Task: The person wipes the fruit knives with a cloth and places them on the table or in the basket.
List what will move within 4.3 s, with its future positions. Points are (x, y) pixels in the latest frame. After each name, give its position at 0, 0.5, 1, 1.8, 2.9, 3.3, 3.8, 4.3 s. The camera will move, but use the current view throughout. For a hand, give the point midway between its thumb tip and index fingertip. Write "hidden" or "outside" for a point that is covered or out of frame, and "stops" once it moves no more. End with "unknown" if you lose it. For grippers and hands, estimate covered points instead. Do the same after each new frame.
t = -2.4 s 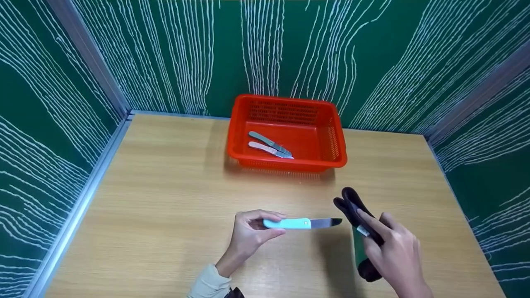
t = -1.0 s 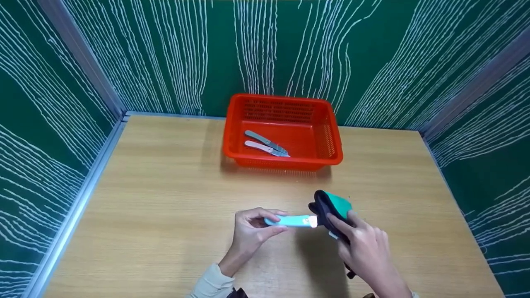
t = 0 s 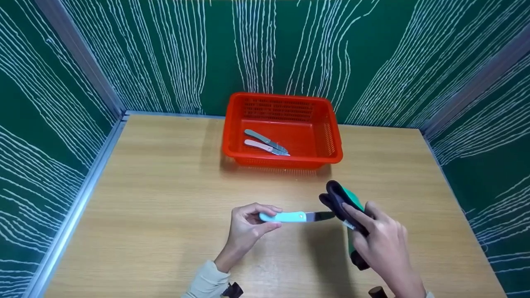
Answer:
green cloth with black trim: (349, 214) (331, 211) (332, 211) (347, 217) (326, 213) (340, 218) (349, 222) (350, 217)
left hand: (290, 217) (298, 219) (291, 218) (282, 219) (287, 221) (280, 219) (276, 212) (283, 215)
right hand: (362, 214) (335, 224) (344, 222) (360, 217) (338, 224) (353, 222) (365, 223) (365, 216)

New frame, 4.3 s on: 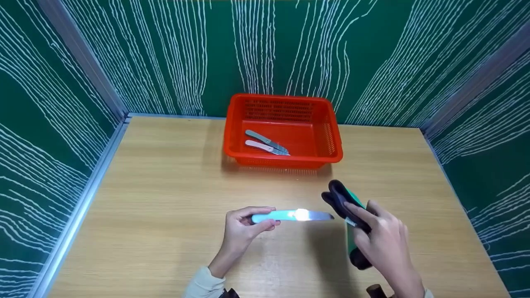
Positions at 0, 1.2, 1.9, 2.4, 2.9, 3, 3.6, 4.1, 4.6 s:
green cloth with black trim: (350, 215) (322, 216) (347, 216) (326, 214) (319, 213) (319, 213) (332, 218) (349, 213) (323, 213)
right hand: (364, 214) (336, 222) (361, 213) (339, 213) (326, 221) (329, 222) (346, 221) (362, 210) (338, 214)

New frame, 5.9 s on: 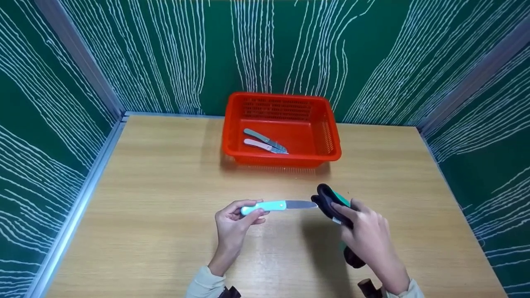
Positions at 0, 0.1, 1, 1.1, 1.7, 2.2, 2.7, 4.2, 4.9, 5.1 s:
light blue-handled fruit knife: (279, 205) (280, 206) (285, 207) (285, 205) (274, 191) (275, 177) (274, 155) (279, 134) stops
green cloth with black trim: (337, 214) (337, 210) (312, 203) (314, 205) (329, 207) (339, 209) (359, 196) (377, 210) stops
left hand: (270, 206) (270, 206) (278, 207) (277, 206) (264, 193) (266, 176) (266, 156) (279, 129) (275, 127) (274, 127)
right hand: (351, 211) (351, 208) (320, 210) (325, 211) (341, 206) (352, 206) (373, 195) (375, 227) stops

